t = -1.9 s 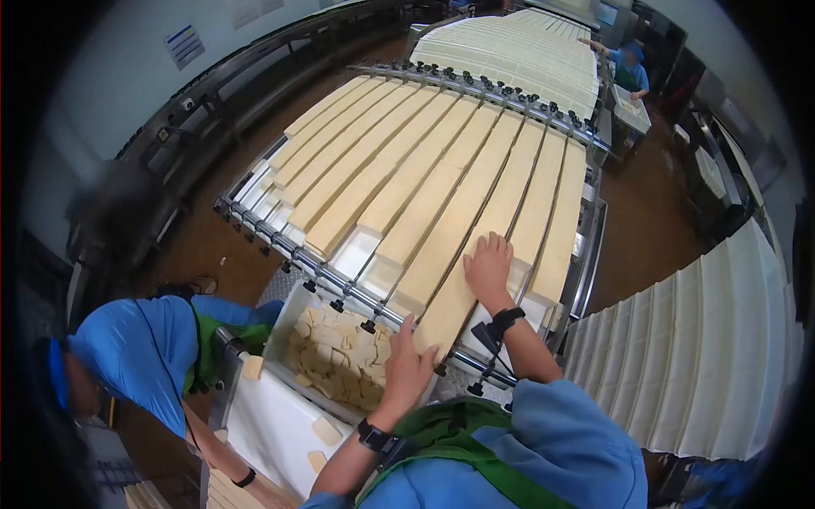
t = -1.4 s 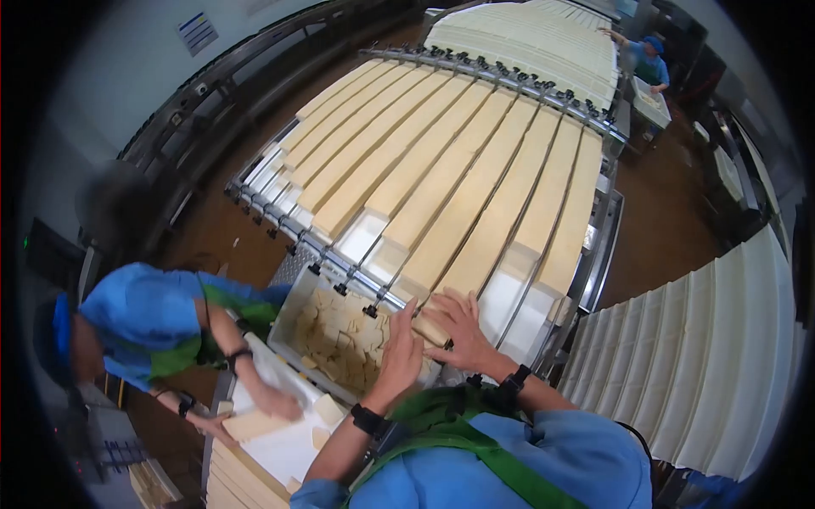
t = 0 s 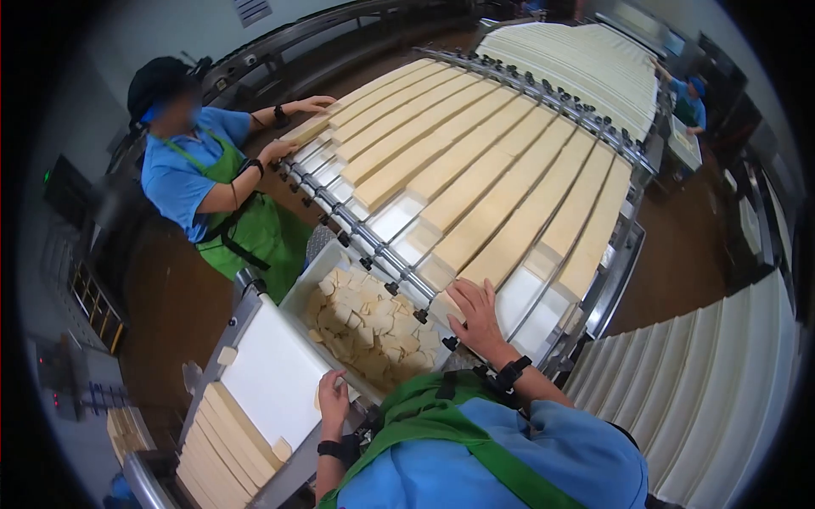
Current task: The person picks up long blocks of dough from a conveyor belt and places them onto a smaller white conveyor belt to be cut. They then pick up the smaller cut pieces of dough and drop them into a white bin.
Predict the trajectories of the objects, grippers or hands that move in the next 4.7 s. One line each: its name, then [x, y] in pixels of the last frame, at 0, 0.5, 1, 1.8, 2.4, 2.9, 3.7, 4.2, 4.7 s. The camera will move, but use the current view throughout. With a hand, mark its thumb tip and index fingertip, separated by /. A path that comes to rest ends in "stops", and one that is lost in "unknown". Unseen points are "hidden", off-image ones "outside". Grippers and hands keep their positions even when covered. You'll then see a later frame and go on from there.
long dough block: [481, 271] [483, 270] [488, 265] [491, 263] [491, 261] [493, 263] [494, 263] [519, 240] hidden
left hand: [340, 383]/[341, 371] [333, 393]/[331, 385] [364, 406]/[347, 384] [368, 407]/[354, 384] [374, 417]/[376, 414] [369, 409]/[369, 416] [369, 408]/[370, 417] [345, 425]/[349, 427] [280, 450]/[264, 466]
right hand: [449, 319]/[447, 288] [453, 315]/[440, 296] [453, 317]/[443, 309] [448, 317]/[445, 307] [448, 314]/[446, 305] [450, 311]/[447, 304] [451, 312]/[447, 307] [456, 309]/[444, 281] [266, 380]/[253, 370]

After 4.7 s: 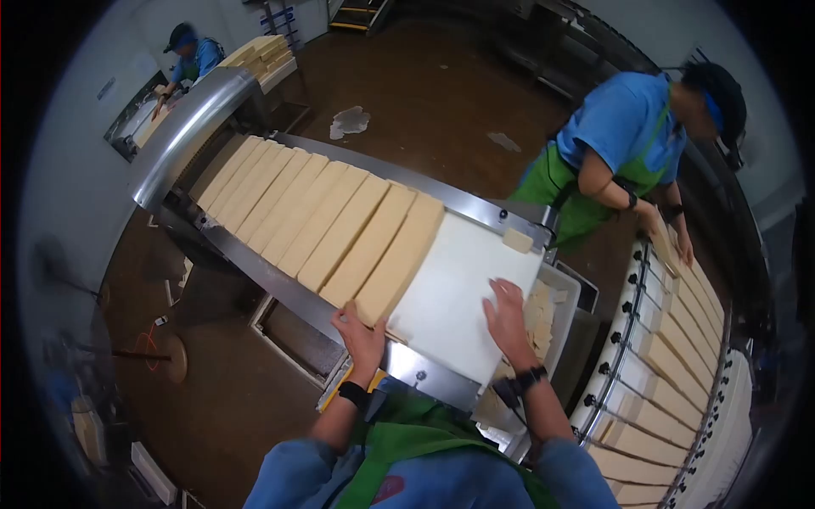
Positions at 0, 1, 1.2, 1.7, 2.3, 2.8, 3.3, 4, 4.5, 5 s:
long dough block: [400, 260] [435, 281] [454, 296] [547, 377] [575, 491] [586, 491] [602, 496] stops
long dough block: [369, 249] [369, 249] [369, 249] [369, 249] [369, 249] [369, 249] [369, 249] [369, 249] [420, 274] [430, 279]
left hand: [381, 320]/[350, 301] [406, 322]/[384, 290] [416, 327]/[403, 288] [488, 368]/[504, 336] [550, 496]/[576, 478] [565, 488]/[584, 469] [563, 484]/[582, 470] [418, 340]/[407, 318] [403, 329]/[375, 302] [410, 333]/[386, 301]
right hand: [484, 303]/[490, 283] [473, 239]/[489, 235] [499, 268]/[518, 269] [588, 382]/[603, 388] [614, 483]/[610, 488] [612, 491]/[623, 498] [568, 490]/[591, 483] [561, 407]/[582, 390] [438, 224]/[448, 207] [445, 227]/[460, 214]

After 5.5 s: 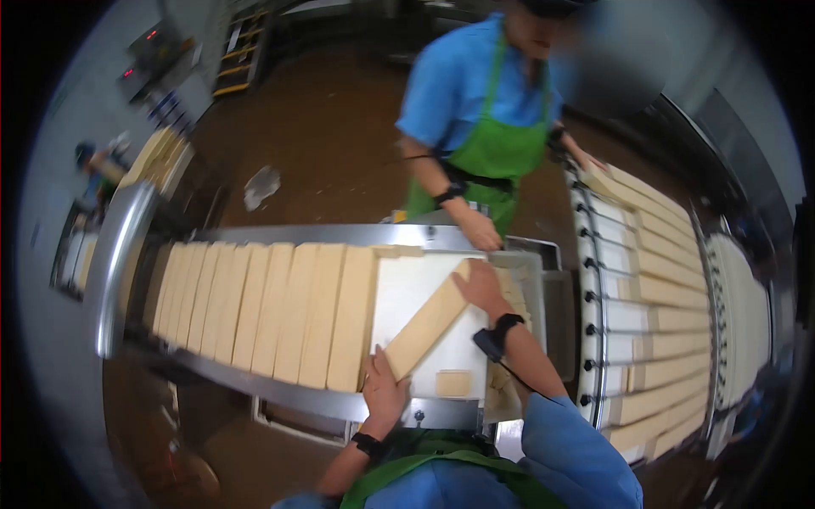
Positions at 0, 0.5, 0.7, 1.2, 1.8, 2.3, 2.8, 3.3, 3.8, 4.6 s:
long dough block: [428, 323] [519, 351] [609, 405] [613, 466] [638, 463] [643, 459] hidden hidden hidden hidden
long dough block: [352, 318] [352, 318] [352, 318] [352, 318] [352, 318] [352, 318] [352, 318] [397, 321] [441, 329] [596, 322]
small dough offcut: hidden hidden hidden hidden [603, 461] [567, 397] hidden hidden hidden hidden
left hand: [406, 378]/[377, 346] [461, 385]/[454, 355] [552, 416]/[576, 388] [582, 485]/[593, 459] [590, 474]/[613, 451] [564, 405]/[571, 372] [393, 395]/[361, 388] [411, 393]/[373, 374] [429, 390]/[402, 364] [560, 346]/[573, 314]
right hand: [452, 275]/[468, 260] [559, 331]/[579, 323] [649, 397]/[658, 399] [648, 447]/[649, 444] [604, 479]/[624, 461] [599, 474]/[619, 458] [503, 354]/[503, 328] [392, 270]/[398, 251] [446, 271]/[464, 256] [635, 308]/[649, 304]

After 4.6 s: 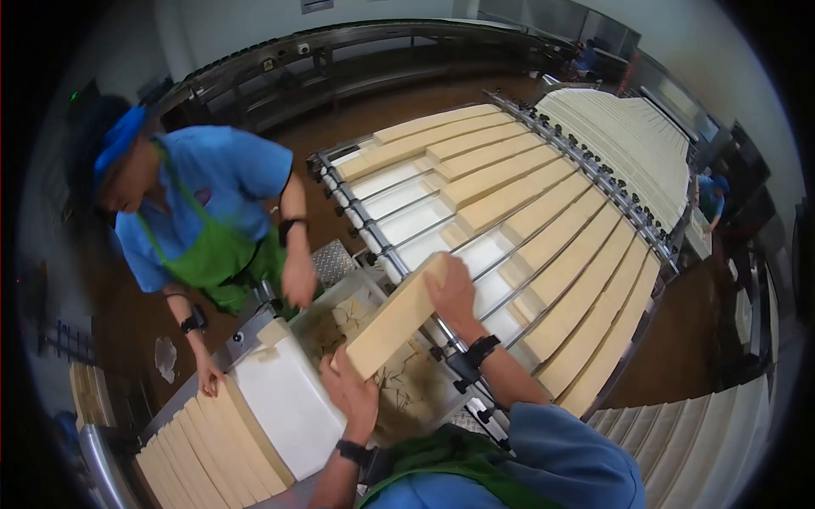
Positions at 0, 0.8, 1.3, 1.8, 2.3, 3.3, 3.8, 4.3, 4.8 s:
long dough block: [396, 318] [471, 256] [473, 257] hidden hidden hidden [477, 255] stops
long dough block: hidden hidden [238, 438] [238, 438] [240, 440] [261, 426] [291, 401] [455, 314] [479, 297]
left hand: [367, 372]/[343, 344] [424, 284]/[414, 263] [377, 360]/[370, 336] [277, 481]/[256, 490] [276, 476]/[252, 483] [282, 466]/[252, 464] [298, 447]/[269, 438] [421, 363]/[402, 328] [456, 333]/[439, 299]
right hand: [426, 274]/[443, 254] [446, 277]/[456, 251] [426, 293]/[417, 267] [255, 393]/[245, 381] [217, 400]/[209, 385] [246, 379]/[247, 358] [296, 367]/[303, 343] [493, 269]/[508, 260] [502, 265]/[522, 253]

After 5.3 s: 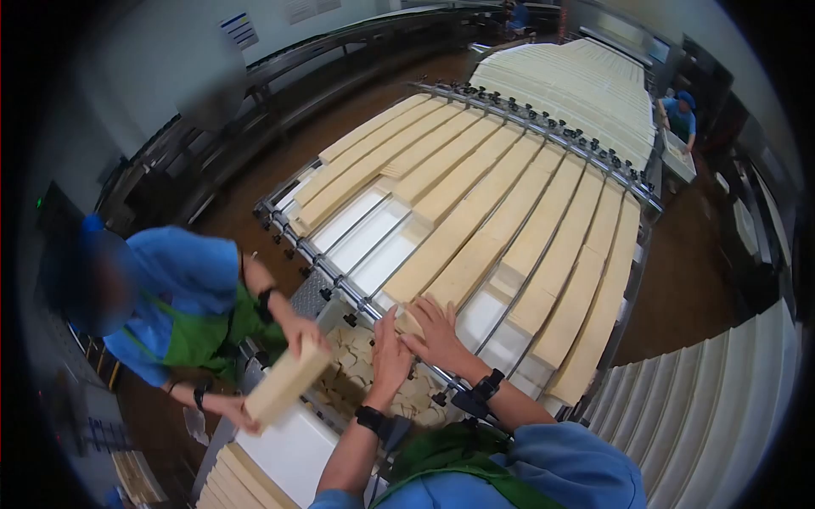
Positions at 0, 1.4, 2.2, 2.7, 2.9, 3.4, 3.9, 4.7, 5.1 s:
long dough block: hidden hidden [255, 504] [258, 500] [261, 495] [260, 491] [279, 464] [452, 354] [461, 341]
left hand: [398, 339]/[391, 308] [349, 459]/[345, 451] outside outside outside outside [310, 498]/[280, 492] [433, 410]/[403, 379] [434, 382]/[419, 357]
right hand: [409, 332]/[413, 300] [402, 338]/[399, 335] [323, 405]/[300, 395] [237, 473]/[224, 461] [238, 464]/[228, 452] [234, 458]/[228, 445] [269, 429]/[268, 404] [483, 284]/[497, 275] [478, 287]/[501, 281]

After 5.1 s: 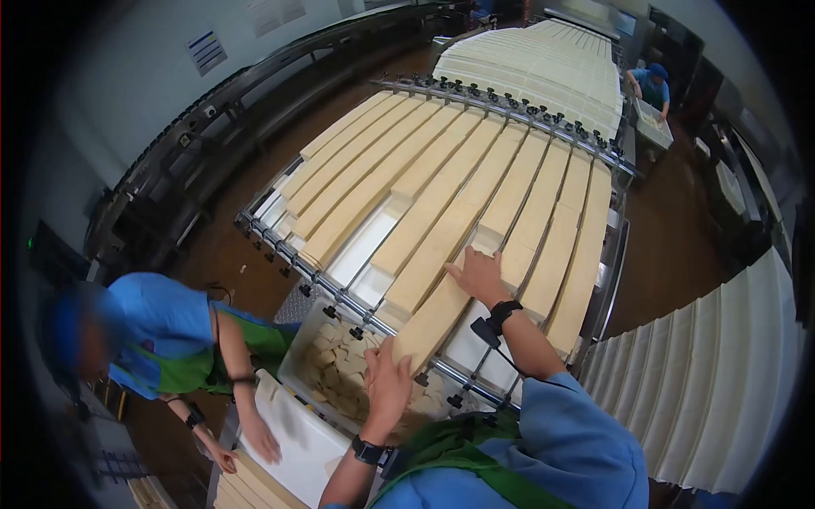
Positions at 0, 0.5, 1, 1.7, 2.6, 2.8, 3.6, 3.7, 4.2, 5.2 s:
long dough block: [433, 318] [446, 303] [444, 303] [434, 320] [457, 282] [452, 284] [434, 296] [427, 305] hidden hidden
left hand: [408, 360]/[392, 337] [418, 341]/[400, 318] [434, 357]/[406, 324] [418, 374]/[392, 333] [423, 328]/[411, 305] [410, 338]/[406, 306] [327, 427]/[305, 410] [334, 448]/[318, 433] outside/[317, 507] outside
right hand: [447, 266]/[470, 258] [456, 262]/[477, 236] [458, 243]/[480, 235] [443, 260]/[467, 256] [439, 292]/[456, 272] [413, 340]/[414, 308] [413, 338]/[409, 316] [410, 346]/[411, 338] [332, 404]/[331, 400] [239, 465]/[234, 451]

